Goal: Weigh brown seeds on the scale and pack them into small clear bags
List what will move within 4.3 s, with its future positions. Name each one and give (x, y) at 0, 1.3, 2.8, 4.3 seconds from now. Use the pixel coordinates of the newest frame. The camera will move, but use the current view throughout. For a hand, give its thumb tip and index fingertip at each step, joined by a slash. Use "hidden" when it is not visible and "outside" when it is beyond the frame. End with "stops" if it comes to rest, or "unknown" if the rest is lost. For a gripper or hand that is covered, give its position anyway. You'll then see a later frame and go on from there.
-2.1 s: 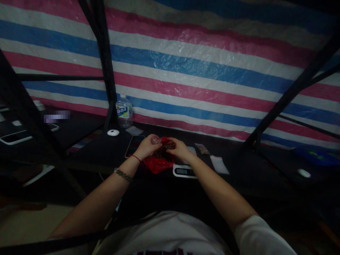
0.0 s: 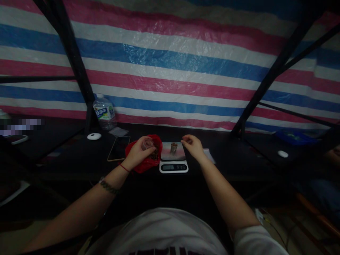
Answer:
small clear zip bag: (148, 145) (166, 165) (137, 143) (140, 139)
left hand: (155, 147)/(153, 141) (172, 174)/(174, 153) (142, 136)/(142, 133) (148, 140)/(146, 137)
right hand: (182, 141)/(182, 138) (169, 167)/(164, 167) (148, 154)/(146, 156) (175, 141)/(173, 139)

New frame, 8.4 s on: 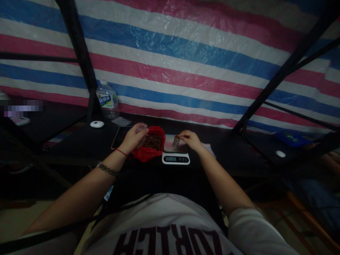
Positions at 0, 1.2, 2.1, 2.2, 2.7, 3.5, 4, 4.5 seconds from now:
small clear measuring cup: (176, 141) (176, 141) (180, 133) (180, 133) (181, 134) (177, 140) stops
small clear zip bag: (141, 130) (163, 149) (157, 142) (157, 142) (157, 142) (157, 142) (158, 143) (160, 146)
left hand: (148, 129)/(146, 127) (171, 156)/(168, 145) (165, 147)/(162, 140) (165, 146)/(162, 140) (165, 146)/(162, 140) (164, 146)/(162, 140) (165, 147)/(163, 142) (168, 152)/(163, 144)
right hand: (180, 137)/(178, 138) (178, 143)/(174, 138) (175, 137)/(181, 125) (176, 137)/(181, 124) (177, 137)/(183, 125) (175, 142)/(179, 130) (192, 135)/(190, 131) (198, 132)/(194, 131)

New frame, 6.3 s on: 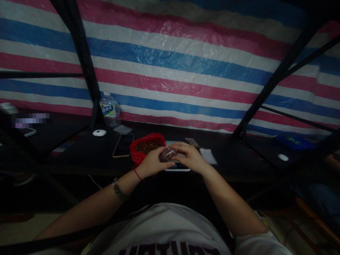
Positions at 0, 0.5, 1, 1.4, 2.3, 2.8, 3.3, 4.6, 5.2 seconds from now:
small clear measuring cup: (172, 153) (175, 150) (179, 149) hidden hidden hidden hidden hidden hidden
small clear zip bag: (165, 156) (163, 155) (159, 161) (168, 171) (178, 164) (178, 154) (182, 163) (179, 163) (191, 144)
left hand: (174, 163)/(171, 152) (172, 158)/(169, 150) (156, 145)/(169, 152) (164, 153)/(174, 163) (171, 155)/(171, 152) (168, 150)/(165, 151) (167, 152)/(166, 151) (170, 155)/(170, 157) (165, 149)/(163, 151)
right hand: (173, 159)/(167, 148) (176, 157)/(172, 140) (176, 149)/(177, 138) (172, 159)/(172, 160) (178, 153)/(178, 156) (179, 147)/(179, 148) (176, 151)/(176, 151) (171, 156)/(170, 156) (190, 136)/(188, 138)

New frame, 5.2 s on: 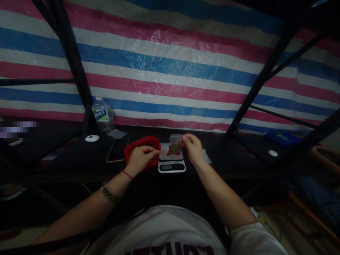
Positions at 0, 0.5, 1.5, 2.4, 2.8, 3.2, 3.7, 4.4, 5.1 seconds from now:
small clear zip bag: (176, 145) (183, 142) stops
small clear zip bag: hidden hidden (197, 153) (169, 163) (168, 153) (167, 155) (164, 163) (162, 165) (138, 154)
left hand: (158, 152)/(157, 154) (156, 149)/(156, 154) (154, 152)/(154, 154) (167, 165)/(166, 169) (164, 158)/(162, 162) (165, 160)/(164, 165) (161, 163)/(160, 166) (168, 171)/(166, 161) (143, 155)/(144, 149)
right hand: (183, 138)/(181, 140) (184, 137)/(184, 138) (196, 153)/(198, 156) (172, 152)/(171, 158) (171, 153)/(172, 147) (166, 162)/(163, 162) (168, 158)/(168, 164) (166, 166)/(163, 164) (151, 152)/(145, 153)

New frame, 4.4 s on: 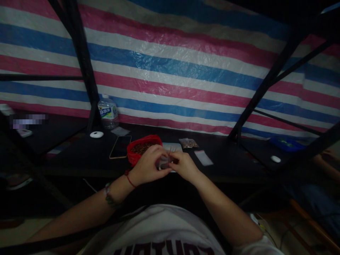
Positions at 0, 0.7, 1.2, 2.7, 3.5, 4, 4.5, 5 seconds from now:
small clear zip bag: (164, 163) (141, 151) hidden (146, 165) (140, 158) (145, 161) (151, 165) (157, 173)
left hand: (169, 169)/(168, 160) (146, 152)/(147, 146) unknown
right hand: (167, 164)/(165, 162) (153, 150)/(148, 151) (148, 143)/(149, 136) (145, 157)/(140, 154) (147, 147)/(143, 146) (148, 150)/(143, 148) (150, 152)/(146, 152) (149, 153)/(145, 153)

